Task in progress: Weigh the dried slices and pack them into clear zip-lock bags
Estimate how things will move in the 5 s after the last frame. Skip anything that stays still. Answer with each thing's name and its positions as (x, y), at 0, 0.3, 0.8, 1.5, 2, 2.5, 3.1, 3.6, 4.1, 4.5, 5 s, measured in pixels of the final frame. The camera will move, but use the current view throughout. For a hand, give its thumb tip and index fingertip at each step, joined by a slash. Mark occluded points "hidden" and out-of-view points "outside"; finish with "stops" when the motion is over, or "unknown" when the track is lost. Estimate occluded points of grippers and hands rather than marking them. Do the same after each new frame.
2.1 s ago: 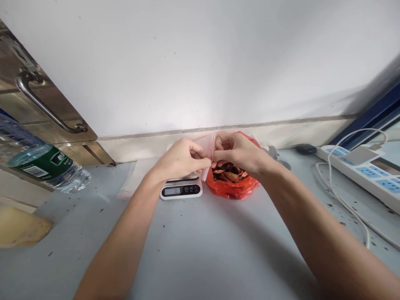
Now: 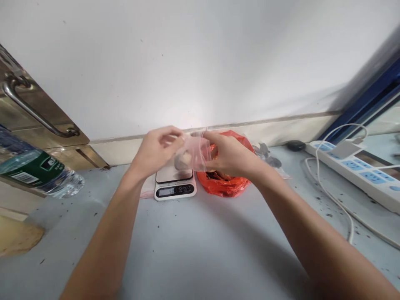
clear zip-lock bag: (192, 154) (194, 136) (209, 138) (219, 135) (203, 126) (162, 153) (136, 179) (144, 185) (128, 180) stops
clear zip-lock bag: hidden hidden hidden hidden hidden hidden hidden hidden (268, 160) (268, 160) (277, 145)
left hand: (190, 144)/(190, 150) (173, 129)/(173, 123) (194, 126)/(192, 126) (212, 124)/(218, 120) (180, 112)/(176, 112) (121, 161)/(122, 158) (120, 176)/(122, 167) (153, 176)/(155, 167) (201, 153)/(210, 152) (226, 160)/(221, 172) (209, 155)/(211, 139)
right hand: (198, 165)/(196, 153) (202, 155)/(199, 113) (241, 143)/(247, 149) (238, 149)/(232, 139) (218, 130)/(222, 128) (181, 143)/(187, 145) (134, 202)/(131, 206) (162, 214)/(148, 213) (260, 139)/(258, 134) (258, 151)/(263, 146) (271, 136)/(276, 131)

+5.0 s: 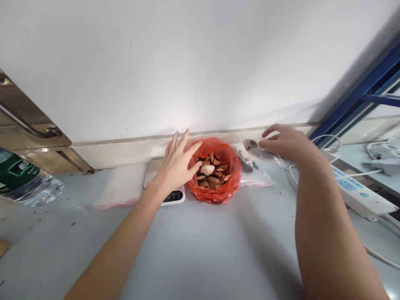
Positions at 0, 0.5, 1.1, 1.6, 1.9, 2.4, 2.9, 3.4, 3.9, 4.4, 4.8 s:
clear zip-lock bag: (262, 152) (205, 163) (172, 162) (178, 169) (175, 170) (173, 167) (181, 160) (201, 139) (207, 144) (207, 133) (180, 150)
left hand: (198, 161)/(200, 145) (187, 139)/(181, 143) (158, 149)/(155, 142) (186, 175)/(180, 186) (178, 175)/(178, 185) (170, 172)/(171, 180) (183, 158)/(184, 166) (179, 134)/(173, 130) (202, 128)/(198, 132) (192, 115)/(193, 122) (165, 131)/(162, 130)
right hand: (257, 145)/(261, 140) (203, 135)/(194, 149) (184, 169)/(203, 171) (169, 171)/(195, 172) (168, 175)/(201, 169) (176, 177)/(196, 176) (185, 166)/(180, 161) (210, 150)/(199, 130) (230, 152)/(228, 152) (223, 153)/(221, 141) (198, 144)/(215, 145)

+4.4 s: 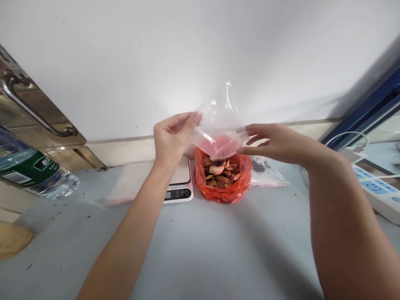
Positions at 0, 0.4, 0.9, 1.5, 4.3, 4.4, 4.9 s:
clear zip-lock bag: (219, 129) (188, 147) (141, 159) (92, 188) (119, 183) stops
clear zip-lock bag: hidden hidden hidden hidden (217, 160) (215, 163) (199, 156)
clear zip-lock bag: hidden hidden hidden hidden (245, 152) (240, 154) (254, 142)
left hand: (202, 112)/(203, 119) (175, 128)/(171, 127) (131, 153)/(131, 152) (126, 185)/(116, 181) (202, 135)/(199, 124) (203, 140)/(199, 130) (178, 139)/(176, 133)
right hand: (234, 151)/(231, 138) (209, 141)/(226, 143) (175, 150)/(183, 147) (125, 206)/(128, 208) (231, 129)/(238, 126) (225, 132)/(233, 130) (244, 119)/(256, 116)

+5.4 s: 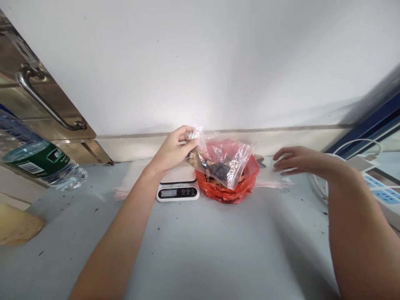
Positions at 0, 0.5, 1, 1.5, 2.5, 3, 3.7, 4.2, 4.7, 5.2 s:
clear zip-lock bag: (219, 159) (218, 156) (202, 164) (194, 167) (202, 167) (201, 169) (209, 148) (222, 144) (215, 137) (150, 155)
clear zip-lock bag: (273, 167) (272, 178) stops
left hand: (198, 141)/(198, 135) (193, 138)/(192, 133) (207, 172)/(200, 178) (200, 168)/(203, 178) (201, 169)/(196, 179) (198, 165)/(195, 175) (189, 137)/(188, 133) (219, 126)/(219, 126) (190, 107)/(194, 106) (142, 144)/(137, 148)
right hand: (272, 167)/(273, 165) (236, 158)/(245, 166) (199, 167)/(213, 166) (197, 171)/(210, 165) (210, 167)/(222, 162) (211, 164)/(212, 172) (232, 151)/(232, 146) (248, 142)/(251, 147) (239, 177)/(217, 154) (177, 153)/(183, 158)

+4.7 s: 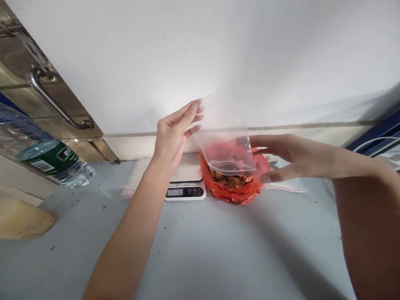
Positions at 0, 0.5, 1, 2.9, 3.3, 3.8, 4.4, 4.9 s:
clear zip-lock bag: (225, 135) (134, 156) (117, 177) (132, 177) stops
clear zip-lock bag: (284, 181) (284, 181) (284, 181) (292, 166) (288, 118) (225, 154) (198, 174) (196, 165)
left hand: (198, 104)/(202, 102) (148, 142)/(142, 147) (134, 166)/(128, 165) (224, 159)/(233, 151) (222, 135)/(226, 131) (214, 142)/(205, 142) (219, 174)/(207, 177) (193, 163)/(193, 171)
right hand: (249, 177)/(225, 152) (184, 152)/(190, 157) (136, 194)/(139, 196) (276, 162)/(280, 158) (290, 124)/(291, 114) (227, 159)/(239, 156) (210, 175)/(221, 175) (211, 169)/(227, 170)

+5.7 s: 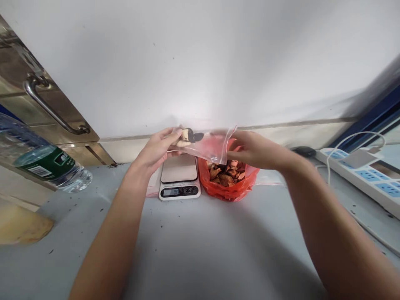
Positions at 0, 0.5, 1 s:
clear zip-lock bag: (206, 144) (220, 140) (214, 123)
left hand: (189, 128)/(186, 137) (213, 123)/(215, 127) (187, 113)/(186, 114)
right hand: (217, 157)/(206, 142) (241, 160)/(247, 160) (225, 142)/(232, 143)

